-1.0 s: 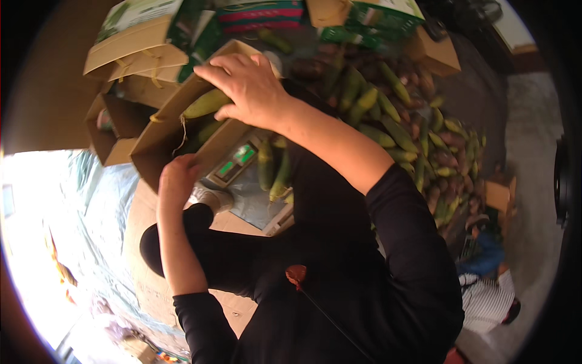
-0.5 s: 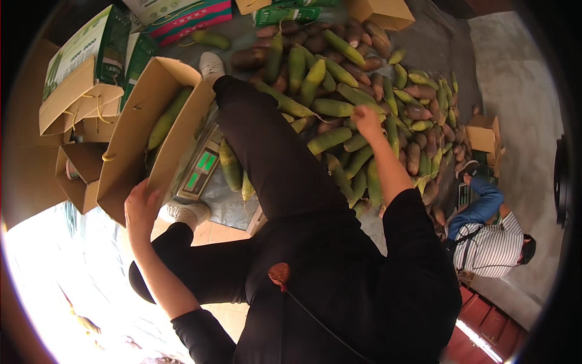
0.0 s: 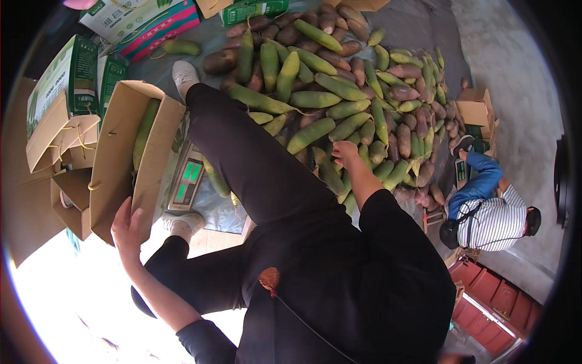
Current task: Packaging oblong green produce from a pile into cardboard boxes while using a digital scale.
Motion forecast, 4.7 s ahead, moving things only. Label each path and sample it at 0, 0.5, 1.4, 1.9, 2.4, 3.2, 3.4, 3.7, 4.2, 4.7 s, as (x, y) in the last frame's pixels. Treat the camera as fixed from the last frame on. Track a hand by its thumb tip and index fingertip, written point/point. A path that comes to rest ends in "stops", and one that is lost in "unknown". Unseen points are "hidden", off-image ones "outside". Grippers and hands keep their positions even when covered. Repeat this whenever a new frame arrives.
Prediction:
long green radish: hidden hidden (356, 101) (163, 66) (127, 182) stops
left hand: (139, 211)/(129, 199) (141, 211)/(129, 200) (144, 212)/(132, 203) (143, 213)/(132, 204) (142, 214)/(131, 206) (100, 220)/(81, 226) (106, 223)/(89, 233) (114, 225)/(110, 225) (115, 226)/(117, 233) (115, 228)/(117, 232)
right hand: (333, 143)/(335, 144) (366, 127)/(366, 133) (362, 110)/(359, 109) (160, 64)/(159, 57) (97, 195)/(83, 169) (214, 54)/(216, 48) (183, 62)/(184, 56) (154, 83)/(158, 75) (161, 92)/(171, 78) (153, 88)/(163, 77)

